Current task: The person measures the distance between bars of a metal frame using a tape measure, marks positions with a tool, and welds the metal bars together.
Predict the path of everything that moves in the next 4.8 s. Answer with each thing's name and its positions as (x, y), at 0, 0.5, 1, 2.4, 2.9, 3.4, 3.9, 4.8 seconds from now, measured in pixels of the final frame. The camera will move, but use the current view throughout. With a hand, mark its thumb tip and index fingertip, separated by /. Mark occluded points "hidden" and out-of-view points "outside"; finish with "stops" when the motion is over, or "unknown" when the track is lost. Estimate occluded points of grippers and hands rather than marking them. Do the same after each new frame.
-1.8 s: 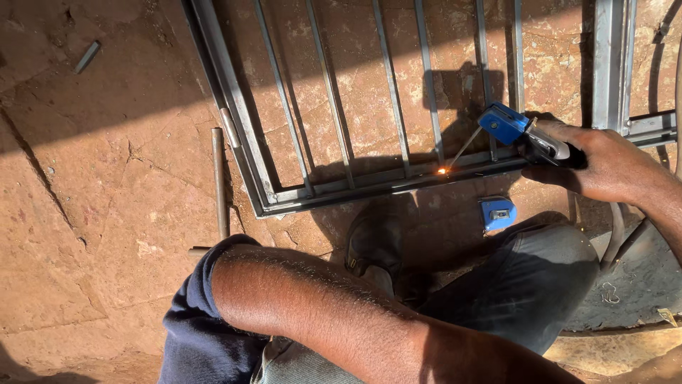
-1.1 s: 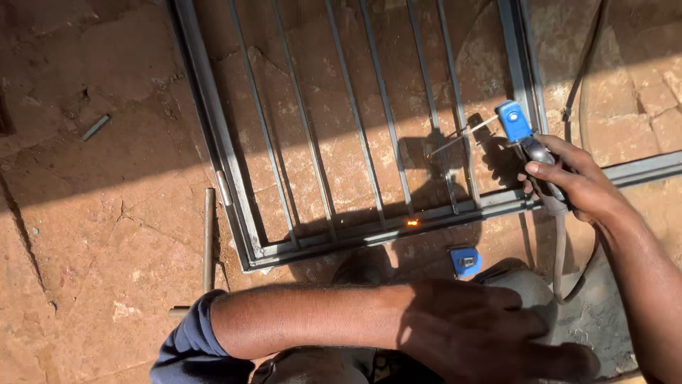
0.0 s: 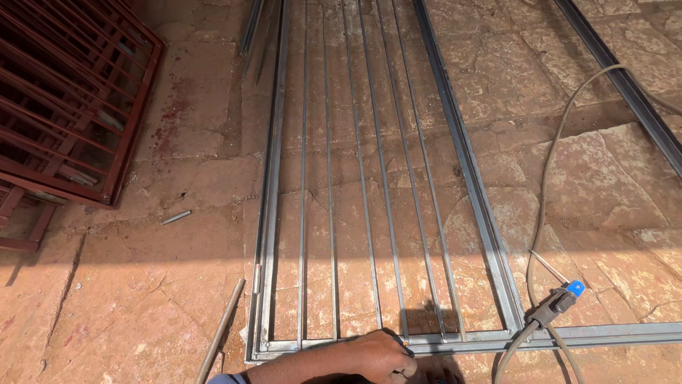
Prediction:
blue tape measure: (446, 375) (446, 375) (431, 370) (491, 313) (489, 309) (489, 312) (485, 314) (436, 308)
left hand: (403, 383)/(399, 376) (413, 372)/(417, 353) (406, 353)/(415, 347) (388, 355)/(387, 354) (385, 353)/(383, 357) (384, 355)/(381, 359) (387, 358)/(384, 352) (346, 364)/(337, 363)
right hand: (438, 355)/(434, 348) (415, 357)/(412, 348) (424, 362)/(423, 349) (508, 337)/(490, 326) (503, 339)/(483, 324) (503, 343)/(483, 329) (507, 348)/(483, 330) (458, 334)/(440, 323)

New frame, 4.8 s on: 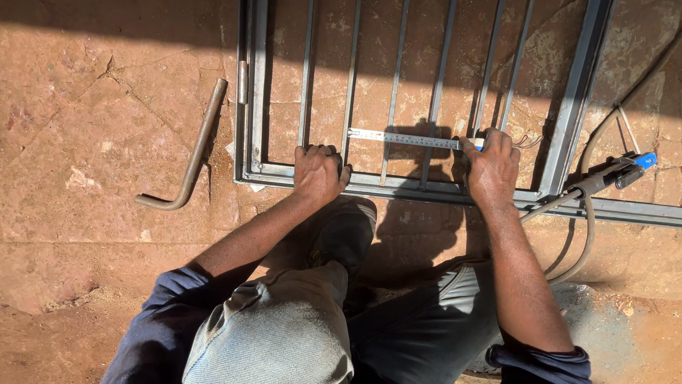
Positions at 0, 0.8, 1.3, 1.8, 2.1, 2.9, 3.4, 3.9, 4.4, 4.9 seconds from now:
blue tape measure: (482, 146) (480, 144) (480, 144) (519, 135) (543, 122) (483, 146) (483, 145) (486, 141) (438, 130) (462, 135)
left hand: (344, 171)/(334, 168) (343, 171)/(335, 166) (344, 166)/(334, 164) (323, 65)/(275, 50) (340, 88)/(318, 81) (348, 164)/(337, 172) (346, 164)/(336, 171) (346, 163)/(338, 170) (345, 163)/(337, 170) (353, 163)/(339, 146)
right hand: (482, 159)/(465, 142) (470, 153)/(475, 161) (479, 151)/(463, 140) (498, 142)/(496, 127) (520, 149)/(521, 123) (470, 166)/(468, 140) (474, 157)/(471, 143) (477, 159)/(468, 137) (425, 141)/(423, 130) (442, 150)/(446, 130)

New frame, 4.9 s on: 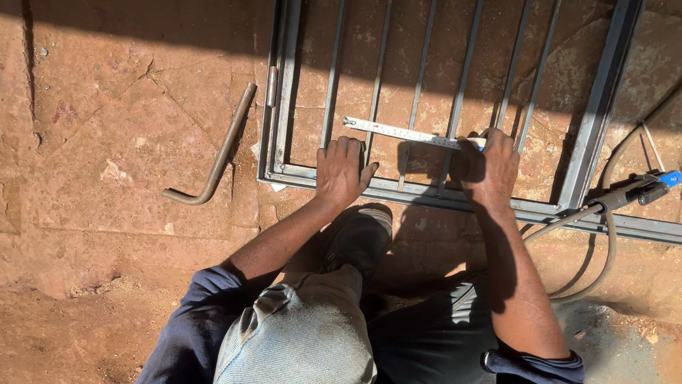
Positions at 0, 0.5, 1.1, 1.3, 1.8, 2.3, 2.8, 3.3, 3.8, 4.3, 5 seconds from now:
blue tape measure: (482, 146) (540, 163) (539, 162) (540, 162) (540, 162) (533, 151) (561, 165) (577, 178) (545, 160) (455, 144) (450, 150)
L-shaped metal rod: (227, 149) (227, 149) (227, 149) (227, 149) (227, 149) (212, 152) (278, 159) (293, 163) (297, 168) (285, 169) (299, 174)
left hand: (373, 169)/(359, 152) (398, 173)/(393, 166) (398, 173)/(392, 170) (400, 172)/(394, 169) (363, 154)/(355, 141) (218, 169)/(203, 160) (252, 166)/(284, 148) (284, 164)/(319, 157) (282, 169)/(312, 155) (273, 175)/(301, 160) (299, 180)/(321, 161)
right hand: (461, 160)/(466, 141) (533, 183)/(524, 157) (537, 176)/(522, 157) (538, 176)/(524, 155) (522, 172)/(523, 152) (510, 176)/(512, 150) (546, 185)/(543, 159) (562, 191)/(561, 175) (520, 182)/(526, 157) (445, 158)/(440, 143) (439, 156)/(434, 144)

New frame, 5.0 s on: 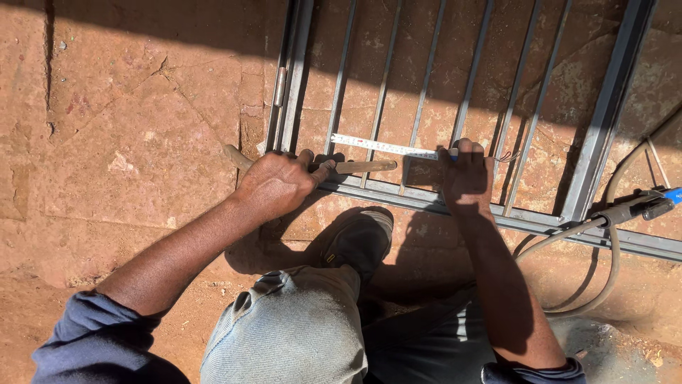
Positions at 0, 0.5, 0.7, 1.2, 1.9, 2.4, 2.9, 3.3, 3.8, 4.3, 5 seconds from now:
blue tape measure: (458, 156) (459, 153) (461, 153) (460, 153) (504, 167) (503, 169) (555, 179) (545, 177) (461, 159) (467, 163) (442, 199)
L-shaped metal rod: (309, 169) (314, 168) (309, 169) (317, 169) (310, 179) (361, 187) (341, 178) (335, 183) (319, 185) (323, 185) (267, 111)
left hand: (309, 176)/(331, 159) (312, 178)/(333, 159) (305, 176)/(331, 161) (306, 178)/(333, 159) (297, 187)/(319, 172) (350, 191)/(373, 178) (304, 201)/(328, 174) (309, 195)/(317, 174) (288, 193)/(317, 178) (304, 199)/(318, 175) (360, 194)/(355, 163)
right hand: (446, 162)/(442, 149) (447, 162)/(447, 147) (449, 162)/(448, 146) (448, 162)/(447, 149) (498, 173)/(491, 161) (484, 174)/(489, 162) (555, 191)/(538, 173) (546, 187)/(530, 173) (450, 162)/(454, 154) (451, 171)/(451, 152) (427, 199)/(435, 177)

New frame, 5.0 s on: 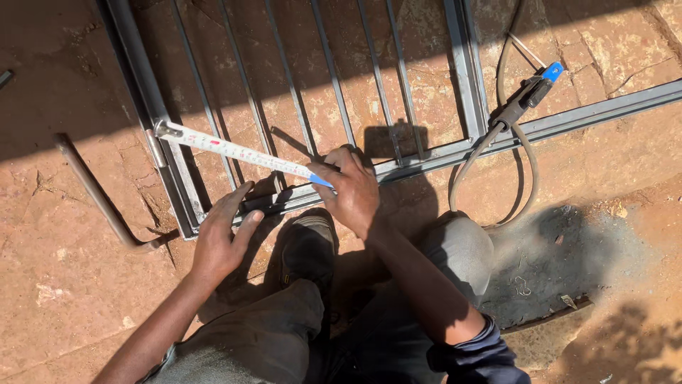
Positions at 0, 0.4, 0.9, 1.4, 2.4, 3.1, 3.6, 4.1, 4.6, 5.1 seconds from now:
blue tape measure: (328, 181) (276, 194) (276, 147) (274, 143) (273, 138) (272, 136) (270, 138) (278, 130) (286, 123) (289, 122)
left hand: (255, 213)/(240, 187) (279, 158)/(284, 168) (293, 146)/(287, 138) (290, 143)/(283, 137) (289, 138)/(283, 133) (290, 136)/(282, 131) (289, 136)/(281, 129) (300, 130)/(292, 124) (305, 120)/(296, 115) (311, 122)/(300, 117)
right hand: (316, 187)/(310, 166) (314, 190)/(322, 156) (390, 149)/(397, 144) (388, 150)/(393, 145) (389, 149)/(395, 145) (391, 150)/(397, 142) (388, 147)/(396, 143) (413, 141)/(417, 132) (418, 144)/(421, 145) (424, 148)/(426, 144)

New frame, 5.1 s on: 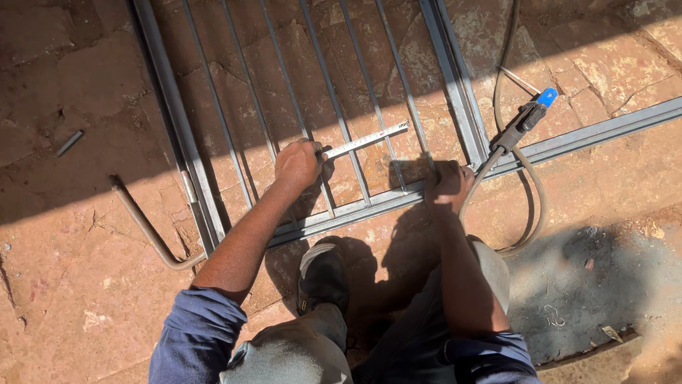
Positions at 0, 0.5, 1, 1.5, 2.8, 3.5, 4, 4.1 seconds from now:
blue tape measure: (308, 160) (310, 163) (310, 160) (311, 158) (311, 154) (353, 142) (300, 145) (272, 156)
left hand: (327, 158)/(317, 154) (325, 163)/(313, 159) (326, 161)/(316, 156) (326, 162)/(313, 157) (332, 156)/(318, 152) (359, 145)/(354, 138) (322, 146)/(310, 138) (295, 154)/(286, 148)
right hand: (433, 174)/(435, 171) (491, 146)/(488, 131) (422, 171)/(425, 164) (423, 171)/(426, 166) (424, 169)/(427, 168) (423, 170)/(427, 163) (417, 169)/(431, 154) (397, 180)/(411, 161)

